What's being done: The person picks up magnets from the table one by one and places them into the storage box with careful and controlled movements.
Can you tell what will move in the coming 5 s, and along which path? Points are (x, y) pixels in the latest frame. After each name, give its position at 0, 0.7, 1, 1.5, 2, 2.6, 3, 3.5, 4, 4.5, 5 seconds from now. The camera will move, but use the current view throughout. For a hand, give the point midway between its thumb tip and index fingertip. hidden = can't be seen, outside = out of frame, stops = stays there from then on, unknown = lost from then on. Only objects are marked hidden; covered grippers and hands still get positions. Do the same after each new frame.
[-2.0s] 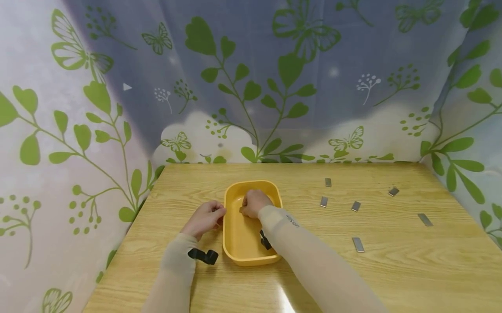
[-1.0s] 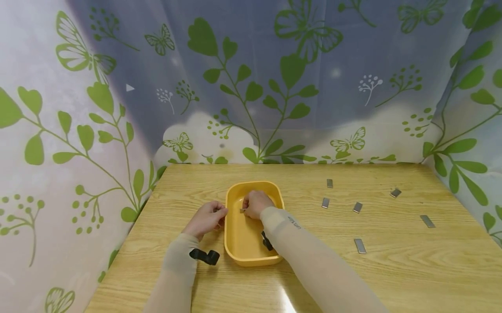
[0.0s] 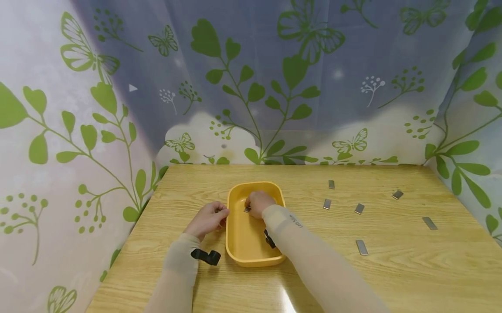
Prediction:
yellow plastic storage box: (256, 223) (256, 223) (256, 223) (256, 223) (256, 223) (256, 223) (256, 223) (257, 223) (268, 220) (283, 220) (288, 219)
flat rectangular silver magnet: (247, 210) (254, 206) (254, 205) (252, 203) (252, 204) (254, 205) (254, 205) (254, 205) (266, 203) (282, 202) (284, 201)
left hand: (230, 208) (230, 208) (231, 208) (231, 209) (230, 209) (230, 205) (231, 199) (231, 210) (245, 210) (258, 208) (262, 208)
right hand: (247, 206) (255, 204) (255, 204) (252, 202) (253, 202) (264, 184) (290, 200) (285, 214) (293, 215) (309, 216) (313, 217)

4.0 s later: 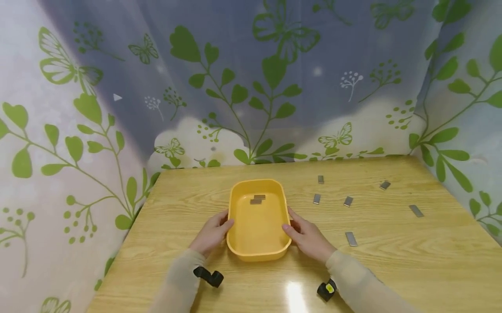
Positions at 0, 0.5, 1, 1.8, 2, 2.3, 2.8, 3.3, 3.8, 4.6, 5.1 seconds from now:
yellow plastic storage box: (259, 219) (274, 217) stops
flat rectangular silver magnet: (256, 202) (271, 200) stops
left hand: (235, 210) (248, 208) (251, 207) (250, 207) (250, 207) (250, 207) (250, 209) (248, 213) stops
right hand: (282, 212) (298, 212) (301, 213) (301, 212) (301, 212) (302, 211) (325, 199) (347, 217) (344, 231) stops

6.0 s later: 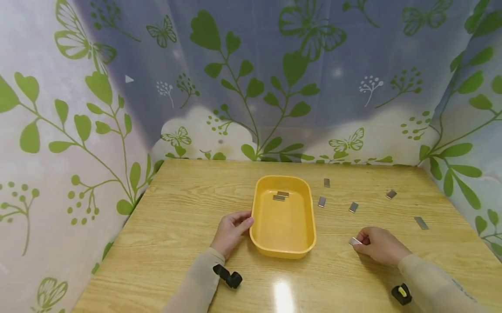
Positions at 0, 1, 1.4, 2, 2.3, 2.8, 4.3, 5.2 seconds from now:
flat rectangular silver magnet: (356, 242) (359, 239) (359, 240) (361, 240) (361, 240) (354, 237) (291, 200) (264, 192)
right hand: (350, 241) (353, 239) (352, 238) (352, 239) (353, 239) (346, 234) (288, 201) (263, 194)

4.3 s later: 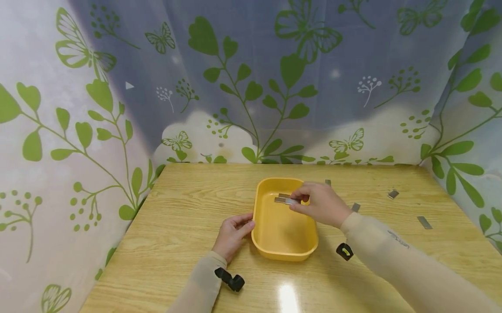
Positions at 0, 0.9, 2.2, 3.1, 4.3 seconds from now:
flat rectangular silver magnet: (291, 202) (265, 194) (268, 208) stops
right hand: (289, 203) (264, 196) (267, 207) (265, 204) (265, 202)

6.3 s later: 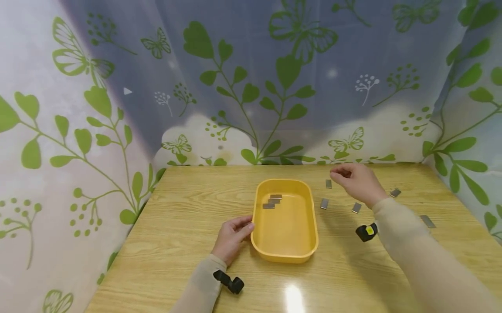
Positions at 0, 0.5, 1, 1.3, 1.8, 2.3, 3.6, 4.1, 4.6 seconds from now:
flat rectangular silver magnet: (357, 208) (357, 208) (357, 208) (357, 208) (357, 208) (356, 208) (356, 215) (358, 226) (359, 230)
right hand: (326, 172) (354, 189) (360, 202) (359, 204) (356, 206) (351, 205) (350, 215) (350, 226) (351, 229)

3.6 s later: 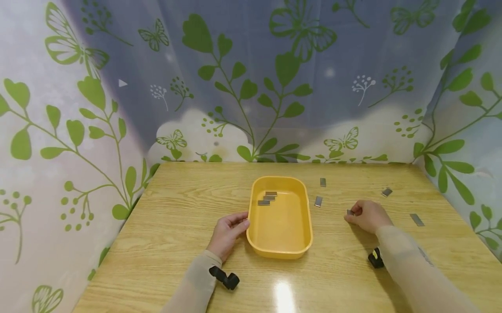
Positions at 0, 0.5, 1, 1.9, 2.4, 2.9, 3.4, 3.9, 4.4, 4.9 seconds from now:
flat rectangular silver magnet: (350, 213) (351, 224) (352, 227) (355, 228) (355, 228) (356, 229) (354, 229) (358, 230) (364, 232) (366, 233)
right hand: (343, 213) (343, 223) (344, 227) (351, 226) (351, 229) (351, 229) (349, 229) (352, 230) stops

